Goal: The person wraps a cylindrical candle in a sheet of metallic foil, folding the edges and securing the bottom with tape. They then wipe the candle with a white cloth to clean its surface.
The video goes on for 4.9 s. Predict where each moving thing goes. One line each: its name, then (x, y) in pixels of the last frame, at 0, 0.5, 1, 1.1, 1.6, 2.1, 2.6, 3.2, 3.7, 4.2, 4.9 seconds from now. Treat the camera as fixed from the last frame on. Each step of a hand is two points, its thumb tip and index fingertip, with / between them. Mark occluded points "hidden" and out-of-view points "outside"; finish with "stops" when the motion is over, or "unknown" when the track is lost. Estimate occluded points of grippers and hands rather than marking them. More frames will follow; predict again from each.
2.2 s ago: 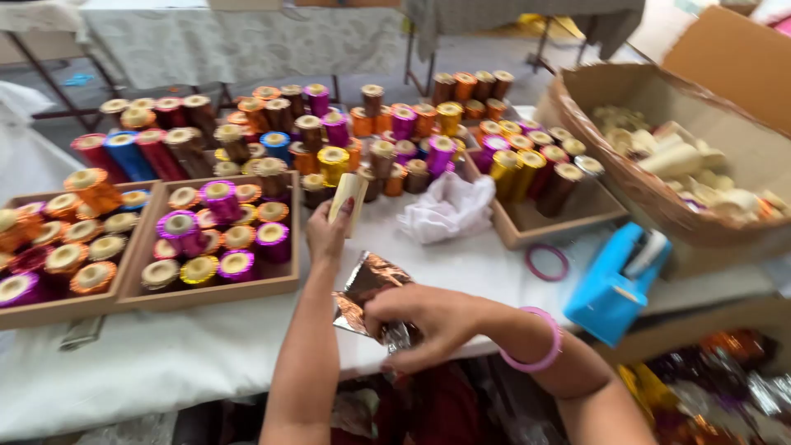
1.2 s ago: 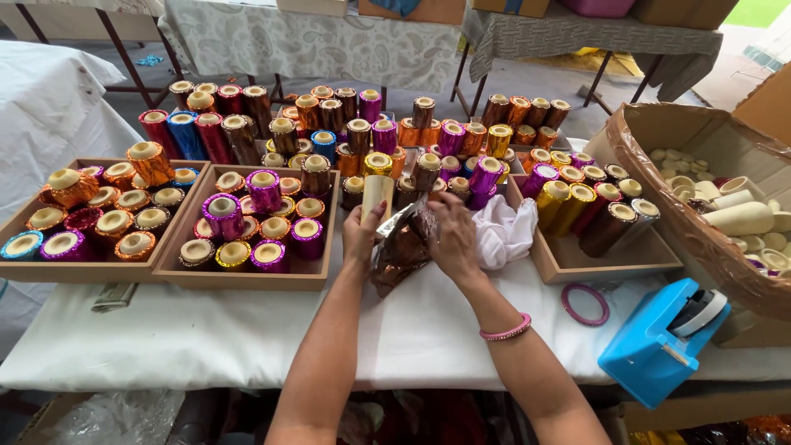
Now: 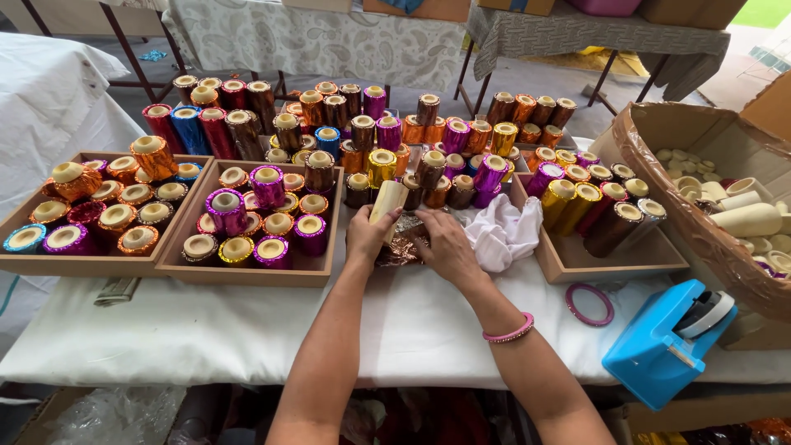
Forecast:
cream cylindrical candle: (387, 208) (387, 211) (395, 213) (405, 218) (422, 252) (419, 251) (418, 242) (417, 240) hidden hidden hidden
copper and silver foil sheet: (403, 242) (414, 245) (418, 271) (421, 273) (419, 278) (418, 261) (409, 247) (412, 229) (418, 227) (419, 233) (423, 233)
left hand: (400, 209)/(383, 210) (396, 210)/(386, 211) (410, 217)/(386, 210) (417, 231)/(391, 215) (393, 227)/(398, 224) (418, 223)/(403, 215) (408, 248)/(406, 222) (419, 222)/(406, 236) (406, 230)/(401, 218) (411, 229)/(406, 226) (410, 231)/(400, 222)
right hand: (415, 239)/(419, 212) (415, 248)/(417, 240) (434, 240)/(425, 254) (427, 251)/(426, 247) (434, 267)/(421, 238) (421, 264)/(420, 236) (411, 304)/(400, 272) (442, 249)/(430, 239) (444, 240)/(443, 213) (435, 239)/(435, 223) (459, 234)/(461, 214)

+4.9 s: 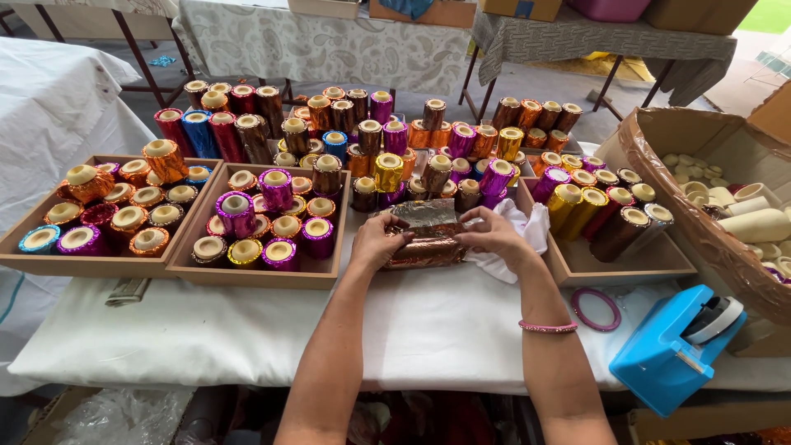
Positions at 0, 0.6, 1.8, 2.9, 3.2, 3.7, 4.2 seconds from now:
white cloth: (512, 237) (510, 242) (516, 238) (516, 238) (527, 240) stops
left hand: (413, 236)/(402, 227) (411, 233)/(403, 226) (397, 204)/(385, 207) (421, 269)/(413, 234) (420, 269)/(415, 237) (416, 261)/(409, 243) (414, 255)/(408, 242)
right hand: (461, 239)/(463, 219) (477, 248)/(483, 227) (426, 272)/(424, 234) (453, 231)/(453, 227) (457, 214)/(461, 209) (429, 279)/(422, 244) (429, 258)/(421, 245)

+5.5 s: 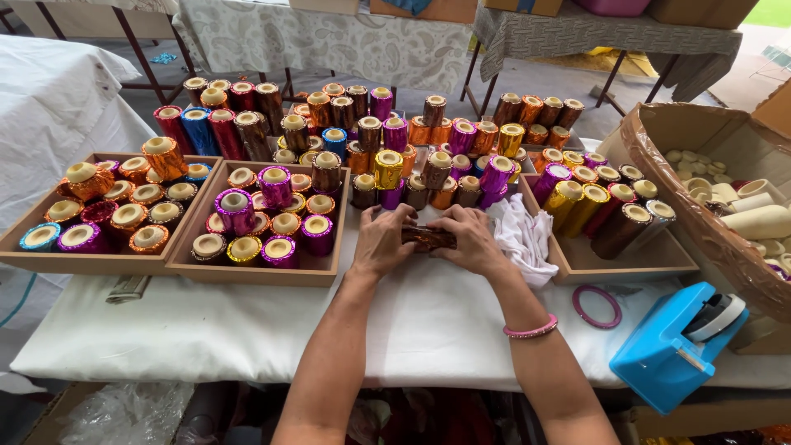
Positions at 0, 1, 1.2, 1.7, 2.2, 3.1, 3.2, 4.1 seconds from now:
copper and silver foil sheet: (425, 236) (425, 231) (434, 230) (440, 229) (444, 228) (443, 228) (442, 227) (430, 227)
left hand: (413, 243)/(412, 216) (417, 247)/(417, 228) (418, 248)/(419, 228) (423, 245)/(424, 225) stops
right hand: (434, 257)/(429, 225) (436, 240)/(437, 225) (447, 243)/(456, 238) (673, 346)/(695, 333) (712, 349)/(698, 348) (673, 372)/(669, 375) (656, 379)/(656, 381) (435, 199)/(435, 202)

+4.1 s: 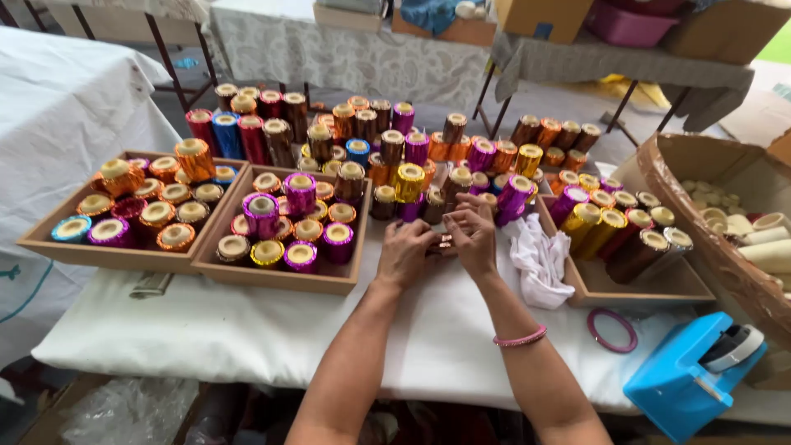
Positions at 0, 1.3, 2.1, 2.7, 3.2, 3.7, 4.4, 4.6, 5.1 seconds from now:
copper and silver foil sheet: (440, 242) (440, 246) (452, 242) (444, 243) (440, 240) (436, 215) (440, 238) (443, 241) (436, 239)
left hand: (438, 252)/(437, 238) (434, 259)/(444, 218) (432, 257)/(437, 239) (424, 263)/(436, 237) (423, 252)/(436, 244) (433, 226)/(386, 200) (449, 253)/(421, 196) (450, 247)/(430, 197) (427, 228)/(432, 215)
right hand: (448, 215)/(447, 218) (447, 236)/(446, 248) (446, 258)/(448, 265) (449, 260)/(467, 253) (442, 261)/(441, 216) (432, 241)/(461, 210) (453, 228)/(465, 212) (455, 230)/(466, 213) (451, 229)/(460, 216)

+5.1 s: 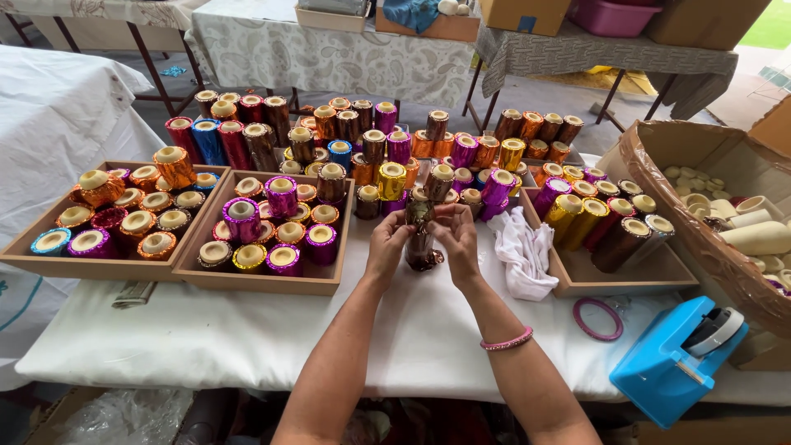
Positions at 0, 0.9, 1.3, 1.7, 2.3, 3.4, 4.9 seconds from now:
left hand: (411, 225)/(416, 212) (428, 260)/(418, 225) (436, 258)/(420, 221) (435, 244)/(405, 209) (431, 238)/(402, 210) (428, 230)/(423, 224) (425, 237)/(424, 208)
right hand: (433, 225)/(442, 212) (433, 253)/(425, 223) (428, 241)/(433, 232) (425, 233)/(439, 210) (427, 228)/(441, 214) (438, 230)/(441, 207) (437, 227)/(432, 217)

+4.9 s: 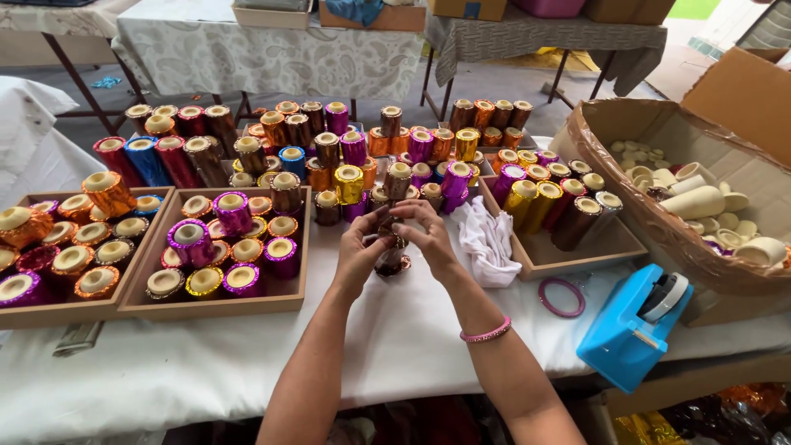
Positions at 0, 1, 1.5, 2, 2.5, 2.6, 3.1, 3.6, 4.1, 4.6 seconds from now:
left hand: (391, 238)/(387, 208) (387, 233)/(380, 209) (388, 232)/(384, 219) (387, 232)/(385, 228) (382, 228)/(379, 224) (383, 229)/(380, 225) (387, 239)/(382, 221) (399, 236)/(388, 218) stops
right hand: (402, 226)/(396, 216) (397, 228)/(394, 215) (397, 227)/(392, 220) (398, 233)/(393, 226) (395, 239)/(388, 222) (394, 239)/(388, 222) (395, 233)/(389, 223) (410, 244)/(400, 233) (655, 338)/(666, 331) (659, 308)/(644, 311)

